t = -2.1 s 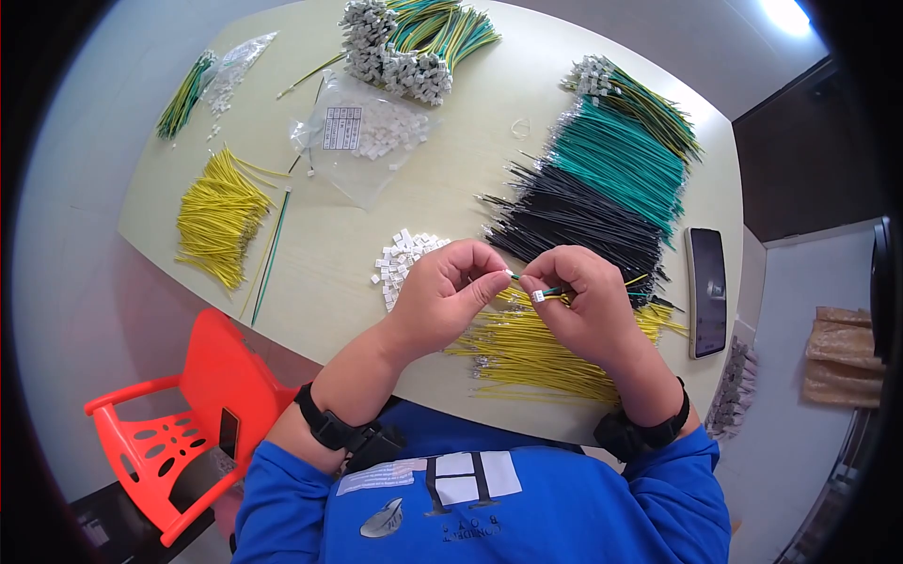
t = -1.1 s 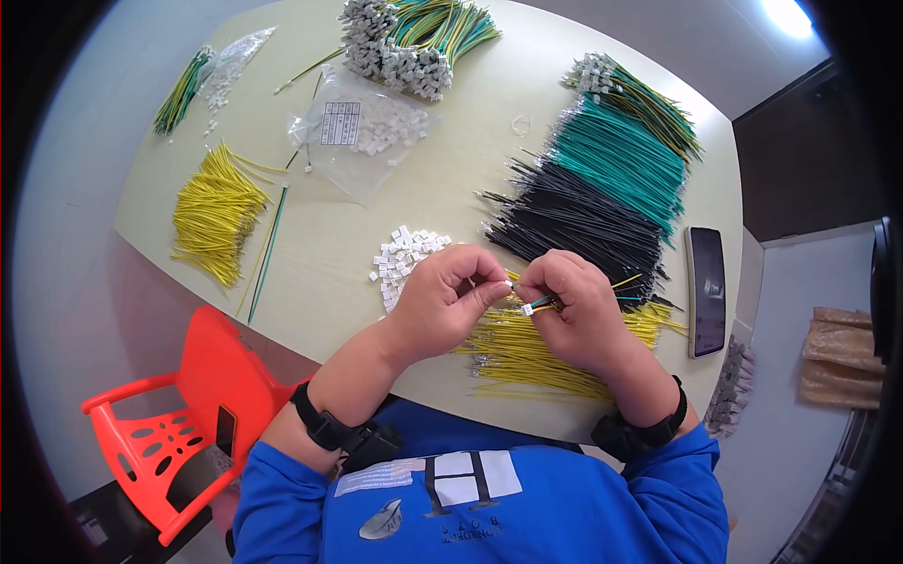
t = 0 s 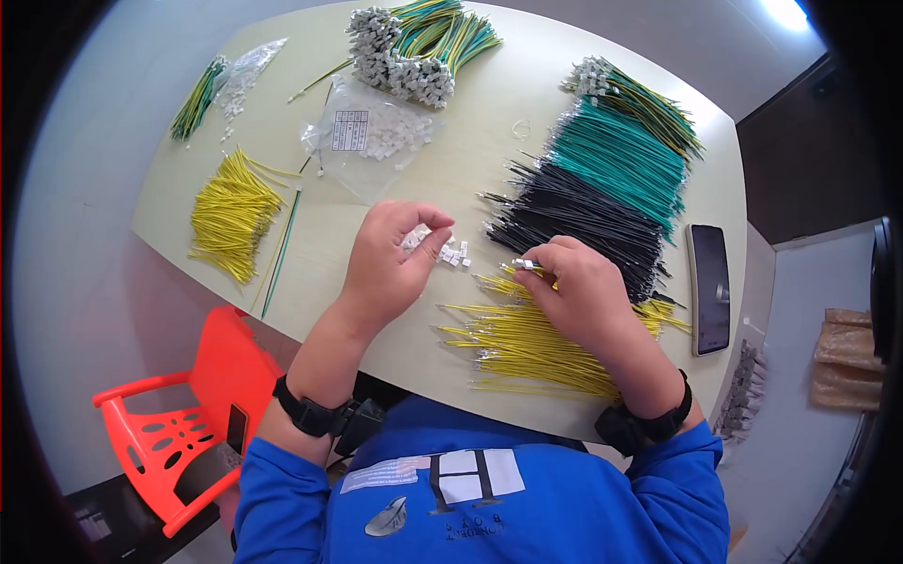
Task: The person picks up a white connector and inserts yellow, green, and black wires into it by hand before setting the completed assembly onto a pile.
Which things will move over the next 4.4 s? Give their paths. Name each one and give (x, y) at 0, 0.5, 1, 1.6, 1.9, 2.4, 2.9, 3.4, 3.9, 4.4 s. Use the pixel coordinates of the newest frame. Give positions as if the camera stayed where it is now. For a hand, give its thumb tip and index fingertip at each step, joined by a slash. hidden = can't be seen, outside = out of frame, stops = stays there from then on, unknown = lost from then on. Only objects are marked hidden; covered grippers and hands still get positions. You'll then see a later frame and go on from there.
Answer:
bunch of wired connector assemblies: (533, 266) (550, 257) (549, 260) (547, 260) (547, 262) (547, 264) (548, 270) (553, 266) (547, 272) (553, 267)
white connector: hidden hidden hidden (476, 229) (496, 247) (496, 257) stops
left hand: (444, 234)/(442, 222) (463, 249)/(453, 241) (473, 250)/(461, 243) (473, 243)/(465, 232) (495, 258)/(491, 244) (495, 262)/(498, 248) (495, 264)/(501, 253) (491, 261)/(499, 253) (491, 264)/(497, 253) (495, 270)/(503, 253)

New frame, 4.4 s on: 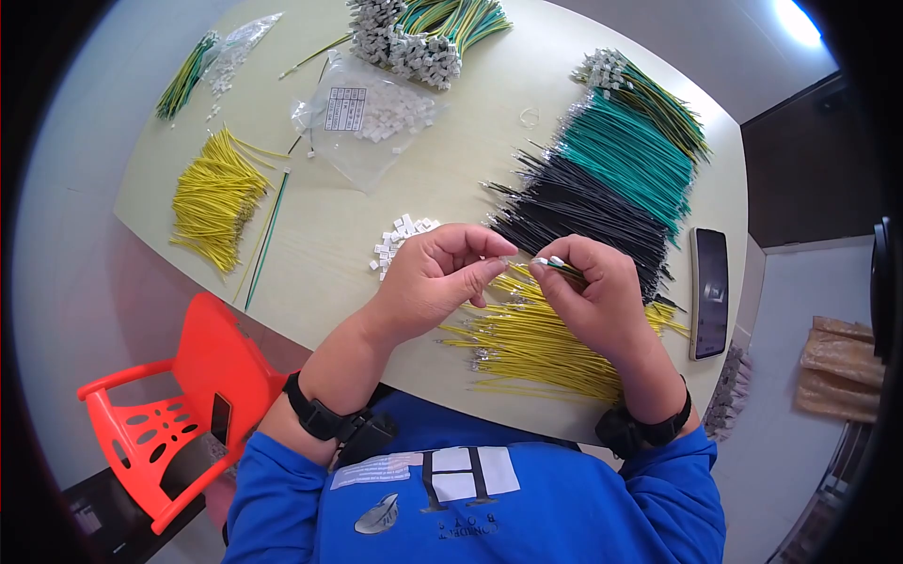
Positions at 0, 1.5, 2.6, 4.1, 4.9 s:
bunch of wired connector assemblies: (563, 268) (550, 279) (539, 281) (580, 253) (564, 274)
black wire: hidden hidden hidden (545, 242) (520, 261)
left hand: (502, 268)/(510, 250) (507, 276)/(518, 263) (507, 277)/(507, 271) (500, 255)/(501, 253) (499, 256)/(499, 256)
right hand: (537, 267)/(544, 266) (528, 276)/(533, 273) (523, 281)/(528, 279) (555, 247)/(556, 241) (538, 271)/(543, 266)

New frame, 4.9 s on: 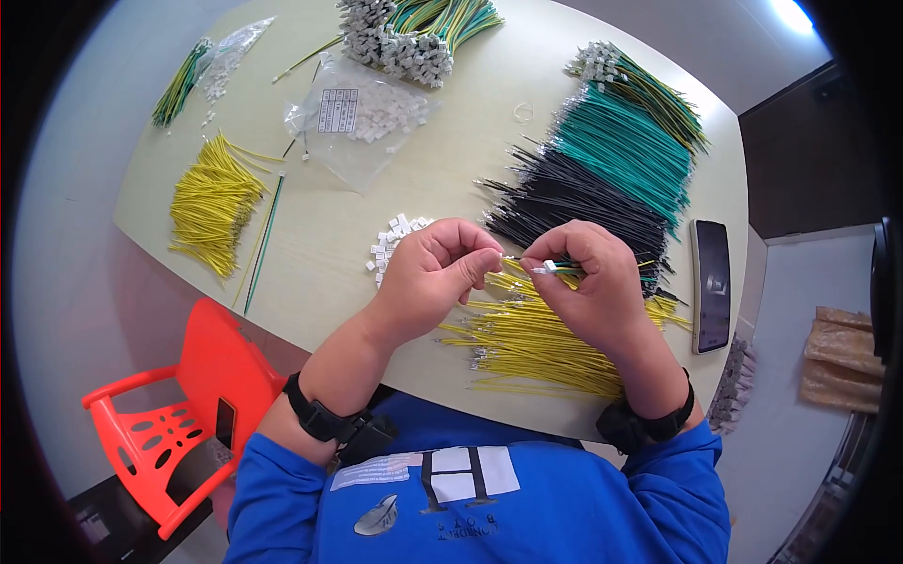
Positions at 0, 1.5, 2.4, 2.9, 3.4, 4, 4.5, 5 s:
bunch of wired connector assemblies: (562, 269) (546, 266) (613, 186) (588, 146) (604, 165) (573, 265) (567, 268) (560, 272)
yellow wire: (519, 262) (516, 268) (542, 273) (545, 274) (537, 271) (526, 267) stops
black wire: (516, 258) (513, 262) (550, 262) (560, 262) (546, 262) (528, 261) (522, 262) (518, 263)
green wire: hidden hidden hidden hidden (578, 158) (526, 253) (519, 258) (517, 262)
right hand: (535, 268)/(539, 262) (528, 270)/(529, 264) (585, 199)/(594, 189) (575, 151)/(585, 143) (585, 162)/(586, 152) (547, 264)/(549, 255) (541, 272)/(543, 263) (538, 277)/(538, 266)

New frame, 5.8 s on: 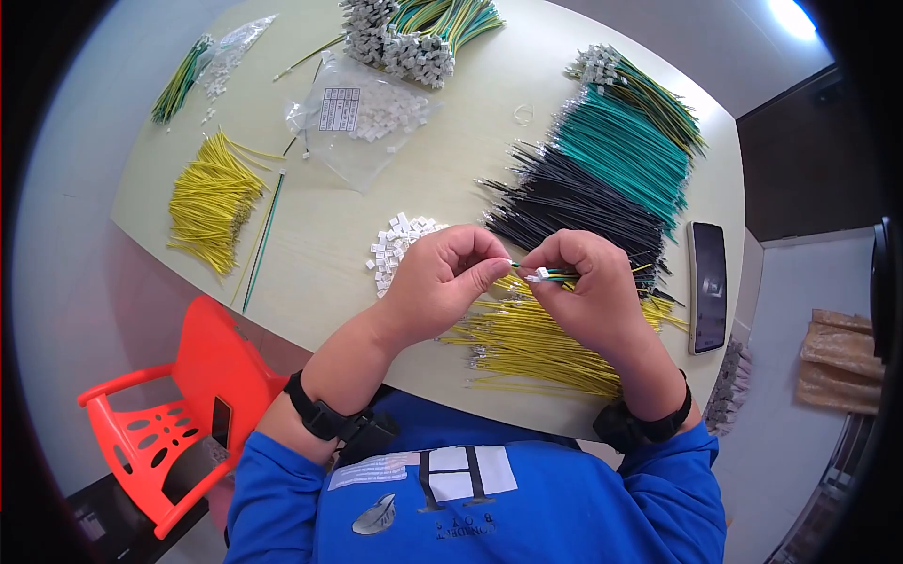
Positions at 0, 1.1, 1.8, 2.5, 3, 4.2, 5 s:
bunch of wired connector assemblies: (555, 276) (543, 271) (545, 283) (608, 244) (554, 262) (554, 268) (549, 273)
white connector: (509, 262) (502, 269) (504, 270) (574, 226) hidden hidden hidden
white connector: hidden hidden hidden hidden (462, 255) (486, 224) (486, 250)
left hand: (504, 267)/(501, 263) (500, 274)/(496, 268) (497, 275)/(493, 271) (471, 232)/(476, 217) (453, 252)/(451, 245) (477, 243)/(494, 224) (481, 252)/(490, 245)
right hand: (538, 276)/(534, 268) (539, 283)/(536, 267) (528, 283)/(533, 275) (580, 242)/(584, 235) (532, 265)/(540, 253) (537, 261)/(525, 242) (528, 269)/(528, 258)

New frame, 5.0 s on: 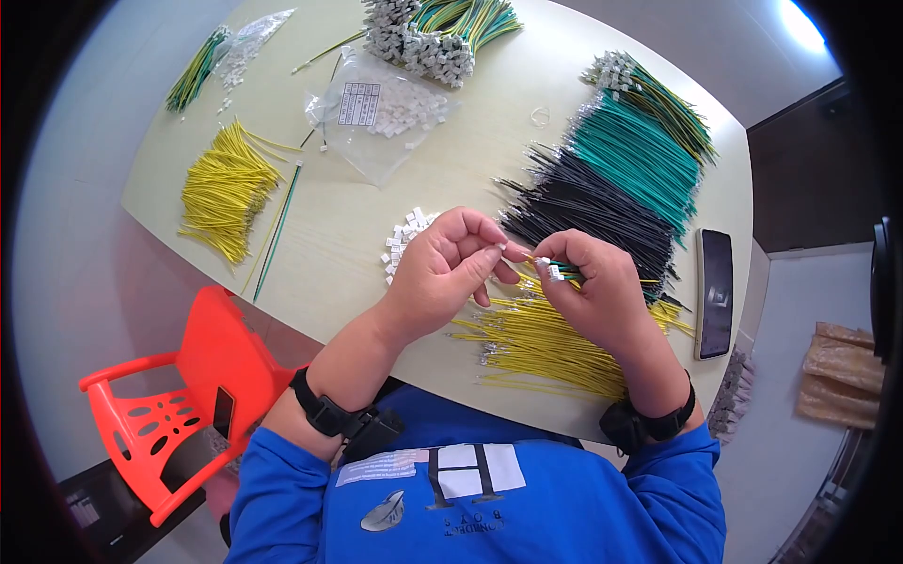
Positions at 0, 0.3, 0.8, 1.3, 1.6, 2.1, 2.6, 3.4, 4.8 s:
bunch of wired connector assemblies: (563, 272) (562, 271) (565, 271) (564, 272) (563, 276) (560, 280) (559, 281) (558, 276) (574, 202)
white connector: (502, 247) (505, 248) (508, 246) (513, 251) (519, 256) (524, 261) (526, 266) (520, 265) (515, 259)
yellow wire: (526, 255) (522, 257) (525, 256) (526, 258) (527, 261) (529, 263) (531, 266) (527, 266) (549, 269)
left hand: (498, 249)/(506, 242) (496, 250)/(500, 244) (501, 253)/(517, 235) (505, 259)/(518, 243) (508, 264)/(521, 248) (512, 268)/(522, 255) (512, 272)/(522, 259) (511, 271)/(511, 267) (509, 265)/(505, 263)
right hand: (542, 267)/(542, 257) (539, 268)/(542, 260) (538, 265)/(545, 259) (538, 265)/(544, 261) (537, 269)/(545, 266) (535, 273)/(541, 269) (536, 276)/(542, 270) (540, 274)/(547, 268) (567, 204)/(572, 193)

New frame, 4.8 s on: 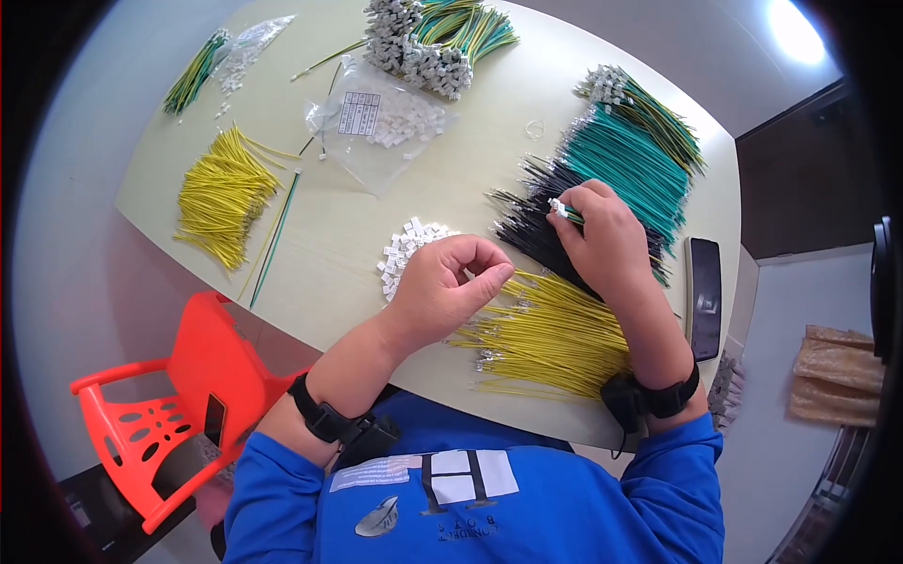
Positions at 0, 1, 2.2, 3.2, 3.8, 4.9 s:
bunch of wired connector assemblies: (567, 213) hidden (555, 289) (557, 289) (548, 295) (605, 169)
yellow wire: (543, 278) (523, 269) (521, 278) (522, 278) (520, 281) (551, 285)
black wire: hidden hidden (520, 272) (521, 272) (519, 273) (566, 272)

